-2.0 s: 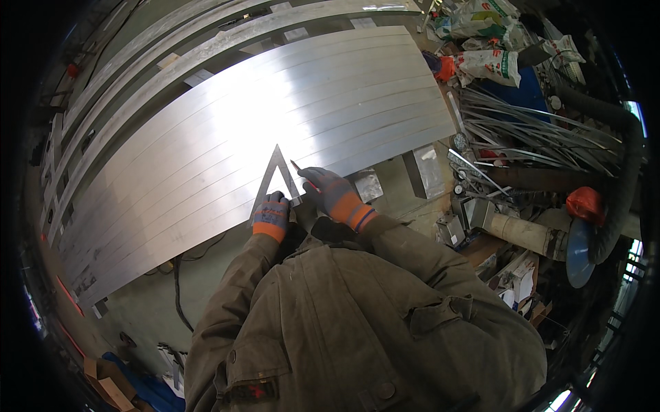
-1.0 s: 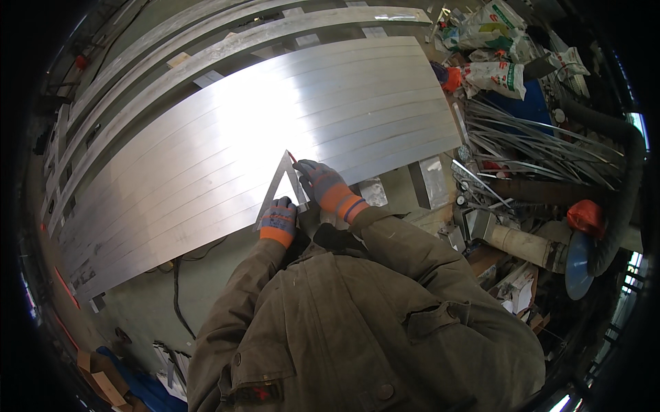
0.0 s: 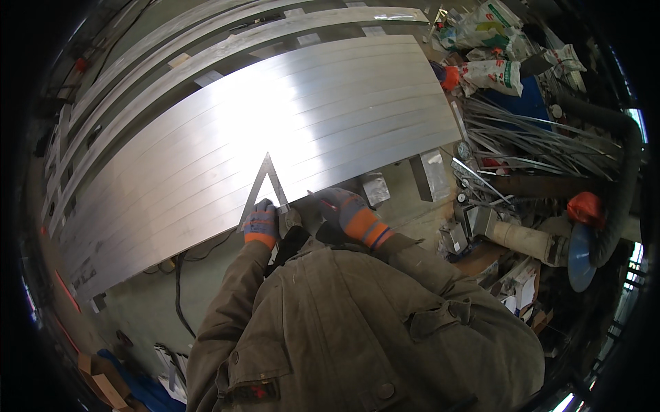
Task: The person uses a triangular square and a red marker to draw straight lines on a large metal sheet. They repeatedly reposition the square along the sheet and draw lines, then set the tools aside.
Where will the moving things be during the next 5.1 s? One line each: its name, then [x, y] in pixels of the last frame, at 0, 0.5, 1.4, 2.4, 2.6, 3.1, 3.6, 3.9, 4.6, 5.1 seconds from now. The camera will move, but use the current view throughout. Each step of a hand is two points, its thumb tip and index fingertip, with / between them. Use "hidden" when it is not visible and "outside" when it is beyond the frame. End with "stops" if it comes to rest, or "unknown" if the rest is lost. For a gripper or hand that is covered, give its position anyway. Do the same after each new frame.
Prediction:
metal triangular square: [275, 181] [277, 181] [277, 180] [278, 181] [279, 181] [256, 189] stops
red marker: [321, 199] [316, 200] [283, 170] [297, 203] [314, 227] [296, 204] [286, 201] [284, 201] [265, 186] [257, 172]
left hand: [275, 213]/[273, 211] [274, 212]/[274, 211] [278, 213]/[276, 211] [277, 215]/[276, 212] [277, 214]/[275, 211] [256, 221]/[255, 218] stops
right hand: [322, 206]/[320, 197] [313, 202]/[314, 200] [289, 182]/[283, 169] [304, 213]/[299, 203] [312, 232]/[309, 224] [294, 210]/[293, 203] [287, 207]/[287, 198] [284, 207]/[284, 198] [270, 199]/[266, 187] [265, 190]/[258, 176]

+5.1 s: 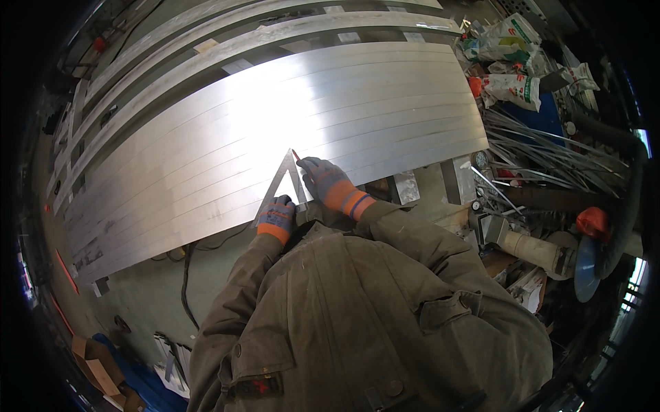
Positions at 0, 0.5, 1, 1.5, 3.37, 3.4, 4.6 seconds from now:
metal triangular square: [295, 177] [295, 177] [285, 181] [274, 185] [273, 186] [273, 186] [243, 194]
red marker: [299, 160] [311, 189] [322, 205] [317, 202] [275, 166] [275, 166] [313, 209]
left hand: [293, 211]/[291, 209] [293, 213]/[292, 209] [283, 214]/[281, 212] [272, 216]/[270, 215] [272, 218]/[270, 217] [272, 218]/[270, 217] [242, 224]/[241, 220]
right hand: [307, 179]/[299, 165] [312, 196]/[309, 187] [323, 210]/[319, 203] [316, 206]/[316, 201] [283, 180]/[275, 170] [283, 180]/[275, 170] [339, 219]/[328, 207]

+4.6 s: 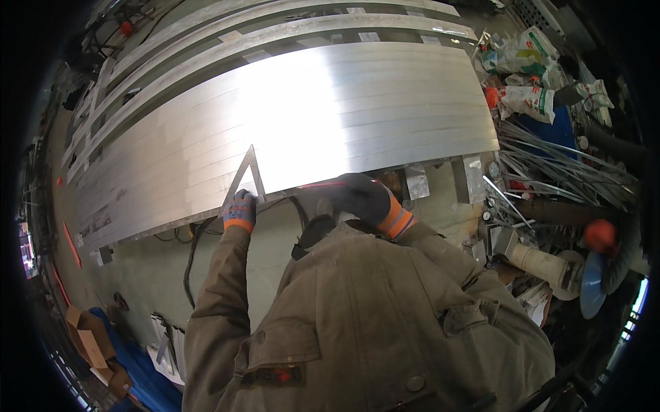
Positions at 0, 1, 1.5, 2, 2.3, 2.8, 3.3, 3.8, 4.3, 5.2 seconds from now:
metal triangular square: [256, 173] [267, 177] [268, 174] [268, 174] [269, 174] [269, 172] [269, 172] [270, 173] [255, 176] [252, 178]
red marker: [322, 184] [299, 181] [298, 174] [286, 174] [276, 167] [274, 160] [271, 158] [285, 206] [283, 197] [259, 185]
left hand: [252, 202]/[250, 198] [262, 203]/[261, 201] [263, 203]/[263, 200] [265, 202]/[263, 200] [265, 202]/[263, 200] [265, 204]/[264, 202] [262, 206]/[263, 203] [263, 205]/[263, 202] [250, 207]/[249, 205] [249, 205]/[249, 202]
right hand: [346, 196]/[336, 185] [305, 183]/[304, 178] [302, 170]/[299, 169] [285, 179]/[287, 169] [277, 175]/[276, 163] [274, 168]/[272, 157] [273, 168]/[271, 157] [282, 210]/[283, 203] [284, 201]/[286, 193] [261, 195]/[258, 184]

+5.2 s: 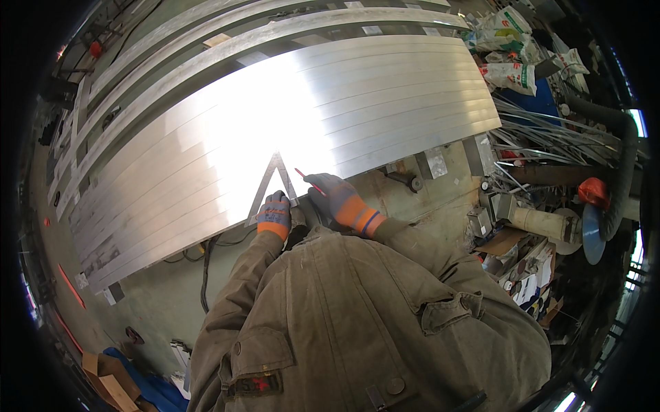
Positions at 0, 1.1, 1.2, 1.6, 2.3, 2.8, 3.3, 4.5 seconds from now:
metal triangular square: [286, 177] [284, 175] [284, 175] [285, 176] [261, 186] stops
red marker: [309, 181] [287, 160] [288, 161] [319, 211] [303, 195] [297, 194] [291, 193] [267, 171]
left hand: [287, 205]/[285, 203] [284, 209]/[287, 200] [284, 209]/[286, 200] [285, 208]/[286, 198] [264, 216]/[264, 206] stops
right hand: [314, 191]/[309, 181] [292, 174]/[286, 162] [292, 174]/[286, 162] [316, 214]/[313, 209] [301, 201]/[298, 192] [297, 199]/[295, 190] [291, 199]/[288, 189] [271, 185]/[264, 173]

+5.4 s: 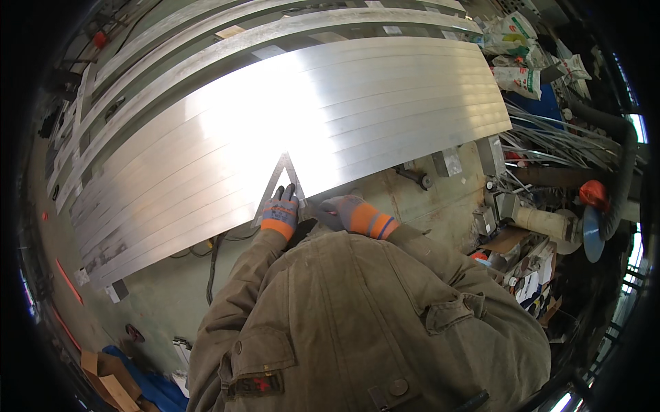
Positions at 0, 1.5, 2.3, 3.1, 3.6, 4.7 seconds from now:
metal triangular square: [294, 177] [272, 192] [277, 186] [273, 186] [273, 183] [258, 193]
red marker: [324, 210] [344, 230] [295, 193] [279, 173] [275, 170] [292, 213]
left hand: [292, 209]/[293, 201] [267, 208]/[265, 205] [274, 214]/[274, 210] [272, 219]/[273, 214] [273, 218]/[273, 213] [257, 225]/[256, 218]
right hand: [323, 213]/[326, 211] [344, 232]/[341, 227] [294, 201]/[296, 187] [281, 183]/[277, 170] [277, 183]/[274, 170] [290, 219]/[290, 209]

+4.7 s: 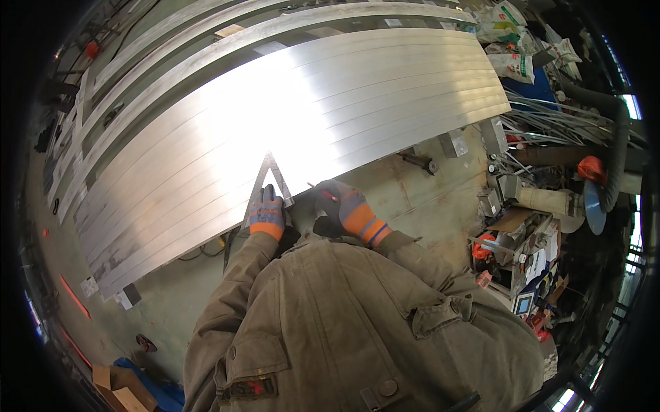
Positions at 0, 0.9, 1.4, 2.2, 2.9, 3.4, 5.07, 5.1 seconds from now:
metal triangular square: [279, 178] [276, 178] [276, 178] [277, 178] [277, 178] [262, 185] stops
red marker: [322, 192] [314, 191] [301, 183] [278, 163] [298, 201] [296, 195] [257, 173] [257, 173]
left hand: [280, 211]/[279, 204] [277, 207]/[274, 202] [277, 209]/[276, 204] [276, 211]/[277, 204] [279, 211]/[275, 204] [262, 216]/[262, 210] stops
right hand: [321, 198]/[319, 188] [314, 197]/[313, 190] [300, 188]/[300, 180] [283, 179]/[276, 165] [298, 206]/[297, 199] [295, 202]/[289, 190] [261, 190]/[254, 175] [261, 189]/[254, 175]

